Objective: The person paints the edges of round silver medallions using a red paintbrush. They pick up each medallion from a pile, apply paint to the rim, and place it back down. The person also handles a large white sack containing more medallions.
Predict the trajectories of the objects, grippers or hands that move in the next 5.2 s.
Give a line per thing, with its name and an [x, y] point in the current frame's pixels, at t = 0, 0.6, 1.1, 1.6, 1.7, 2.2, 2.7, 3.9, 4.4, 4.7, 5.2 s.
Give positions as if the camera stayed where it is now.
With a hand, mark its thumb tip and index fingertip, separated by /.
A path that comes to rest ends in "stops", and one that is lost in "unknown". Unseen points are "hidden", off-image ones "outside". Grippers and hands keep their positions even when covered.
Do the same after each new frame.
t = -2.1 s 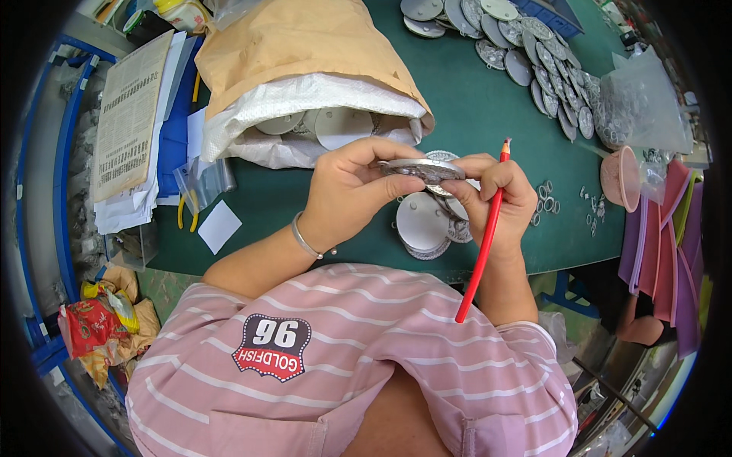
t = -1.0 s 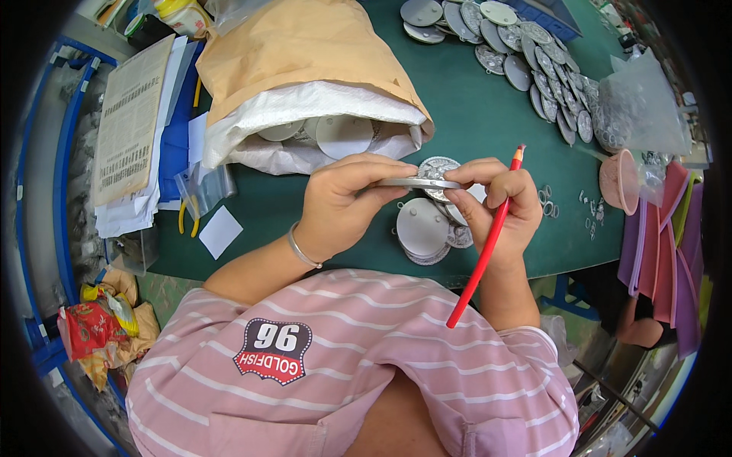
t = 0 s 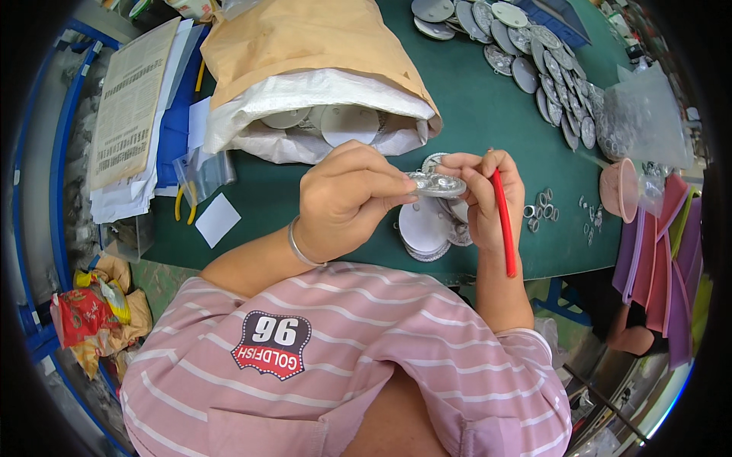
red pencil-like brush: [503, 217] [502, 218] [524, 235] [515, 238] [515, 238] [508, 219] [493, 264] [464, 100] [445, 77] [467, 72] [514, 235]
round silver medallion: [435, 184] [425, 181] [419, 169] [415, 164] [415, 163] [423, 175] [448, 193] [426, 226] stops
round silver medallion: hidden hidden hidden hidden hidden hidden hidden hidden hidden [470, 54] [450, 179]
left hand: [405, 197]/[411, 184] [414, 169]/[423, 147] [396, 155]/[417, 153] [399, 151]/[413, 137] [400, 154]/[411, 134] [415, 176]/[411, 130] [444, 201]/[457, 175] [446, 205]/[457, 188] [448, 208]/[456, 194] [424, 190]/[431, 164] [427, 176]/[426, 162]
right hand: [467, 164]/[482, 170] [465, 157]/[478, 161] [500, 190]/[492, 197] [480, 195]/[475, 205] [483, 196]/[477, 204] [457, 176]/[474, 166] [461, 223]/[474, 222] [464, 72]/[462, 62] [450, 58]/[457, 47] [481, 54]/[491, 56] [477, 188]/[505, 184]

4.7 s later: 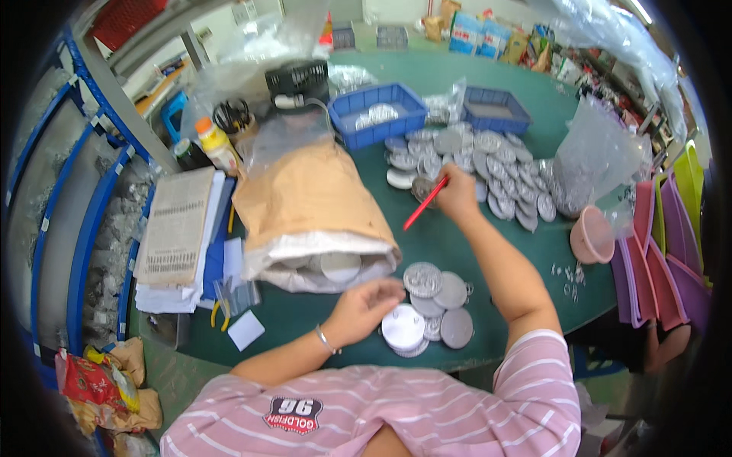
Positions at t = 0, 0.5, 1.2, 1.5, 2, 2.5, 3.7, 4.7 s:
red pencil-like brush: [426, 203] [465, 315] [442, 334] [442, 332] [443, 331] [426, 330] [435, 332] [477, 318]
round silver medallion: [424, 189] [409, 289] [401, 291] [401, 293] [398, 298] [403, 300] [399, 297] [392, 292]
left hand: [396, 301]/[400, 282] [392, 290]/[391, 281] [386, 300]/[388, 279] [383, 292]/[395, 284] [386, 304]/[383, 289] [387, 308]/[386, 297] [383, 301]/[384, 288] [380, 300]/[380, 287]
right hand: [433, 185]/[440, 184] [430, 290]/[451, 282] [422, 300]/[446, 300] [424, 299]/[445, 304] [420, 301]/[445, 298] [407, 306]/[432, 302] [412, 304]/[439, 298] [455, 291]/[445, 286]

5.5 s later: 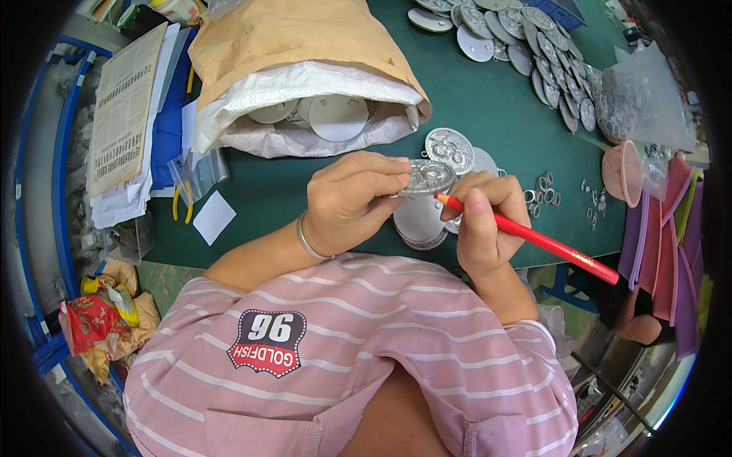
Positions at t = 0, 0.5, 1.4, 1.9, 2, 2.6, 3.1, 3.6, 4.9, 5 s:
red pencil-like brush: [526, 233] [508, 243] [494, 205] [494, 117] [478, 78] [519, 116] [482, 240] [471, 226] [461, 232] [461, 232]
round silver medallion: [475, 43] [475, 43] [475, 43] [475, 43] [475, 43] [472, 80] [432, 175] [424, 183] [416, 171] [416, 170]
left hand: [396, 191]/[405, 175] [399, 186]/[403, 177] [403, 178]/[409, 184] [271, 29]/[281, 20] [272, 28]/[281, 21] [408, 157]/[409, 140] [410, 187]/[414, 172] [402, 163]/[425, 175] [399, 189]/[415, 125] [399, 191]/[415, 123]
right hand: [466, 191]/[468, 201] [449, 195]/[454, 201] [435, 171]/[446, 158] [486, 79]/[496, 79] [469, 66]/[490, 61] [500, 74]/[520, 87] [455, 186]/[489, 200] [449, 180]/[481, 191] [430, 195]/[471, 197] [429, 196]/[471, 198]

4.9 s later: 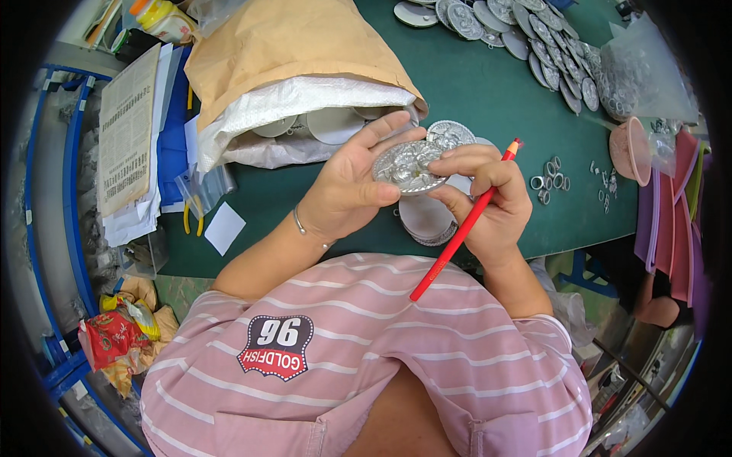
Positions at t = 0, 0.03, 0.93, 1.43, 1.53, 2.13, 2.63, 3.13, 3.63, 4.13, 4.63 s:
red pencil-like brush: [467, 225] [467, 225] [497, 230] [491, 238] [484, 240] [491, 241] [503, 226] [508, 219] [441, 218] [495, 195] [504, 191]
round silver medallion: [412, 167] [411, 166] [398, 158] [399, 156] [399, 157] [400, 158] [399, 166] [391, 156] [386, 158] [408, 162] [413, 167]
left hand: [398, 187]/[412, 121] [399, 188]/[412, 119] [392, 153]/[409, 137] [391, 150]/[408, 135] [391, 150]/[406, 135] [389, 149]/[406, 135] [388, 163]/[409, 138] [379, 141]/[401, 130] [360, 127]/[403, 128] [402, 175]/[402, 161] [414, 186]/[408, 167]
right hand: [432, 190]/[474, 189] [432, 191]/[473, 189] [442, 187]/[445, 187] [433, 192]/[439, 194] [430, 197]/[435, 196] [433, 194]/[438, 195] [454, 180]/[454, 178] [466, 175]/[463, 172] [404, 189]/[415, 179] [441, 168]/[469, 149] [448, 166]/[479, 147]

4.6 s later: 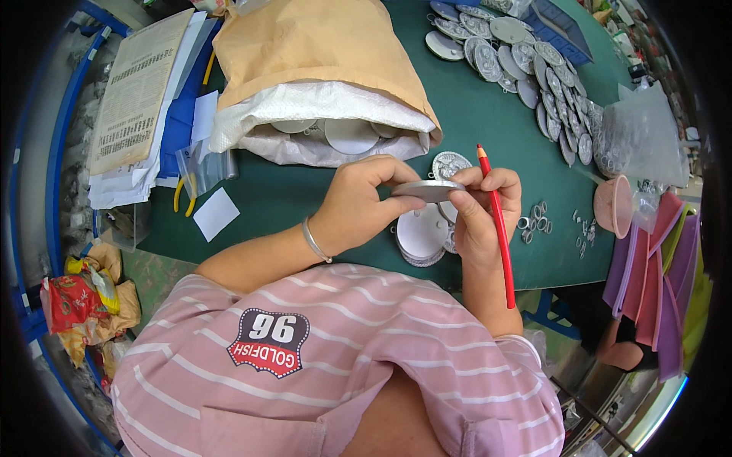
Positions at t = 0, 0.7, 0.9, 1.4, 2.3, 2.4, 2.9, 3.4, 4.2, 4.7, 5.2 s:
red pencil-like brush: [500, 225] [499, 222] [510, 215] [507, 218] [461, 248] [459, 249] [499, 235] [499, 223] [508, 214] [481, 215] [419, 156]
round silver medallion: [428, 190] [439, 187] [443, 174] [430, 172] [408, 174] [408, 184] [412, 206] [410, 211] [403, 212] hidden hidden
left hand: [418, 207]/[415, 189] [413, 177]/[416, 161] [392, 148]/[422, 172] [393, 147]/[422, 171] [418, 169]/[422, 154] [419, 178]/[433, 160] [422, 200]/[434, 179] [421, 207]/[432, 188] [415, 203]/[426, 187] [354, 70]/[352, 54] [268, 152]/[217, 128]
right hand: [454, 194]/[484, 182] [455, 189]/[482, 180] [468, 170]/[485, 169] [471, 172]/[481, 174] [422, 200]/[444, 201] [412, 215]/[429, 212] [452, 184]/[466, 194] [439, 172]/[451, 186] [482, 162]/[470, 165] [457, 161]/[467, 156] [413, 128]/[436, 110]

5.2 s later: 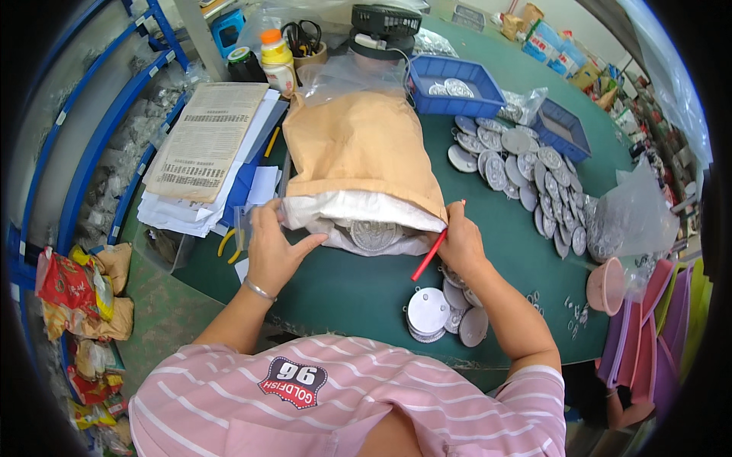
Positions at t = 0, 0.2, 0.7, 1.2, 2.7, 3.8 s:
red pencil-like brush: [432, 251] [462, 226] [578, 106] [548, 72] [540, 217] [483, 345]
tan and white sack: [360, 174] [361, 170] [384, 128] [391, 105] [407, 149] [385, 159]
round silver medallion: hidden hidden hidden hidden [514, 201] [462, 297]
left hand: [317, 229]/[280, 199] [319, 218]/[291, 204] [275, 106]/[285, 116] [310, 76]/[310, 91] [406, 257]/[401, 241] [456, 273]/[473, 281]
right hand: [430, 228]/[450, 215] [445, 204]/[460, 201] [495, 84]/[491, 71] [499, 75]/[496, 77] [531, 202]/[540, 214] [477, 307]/[497, 314]

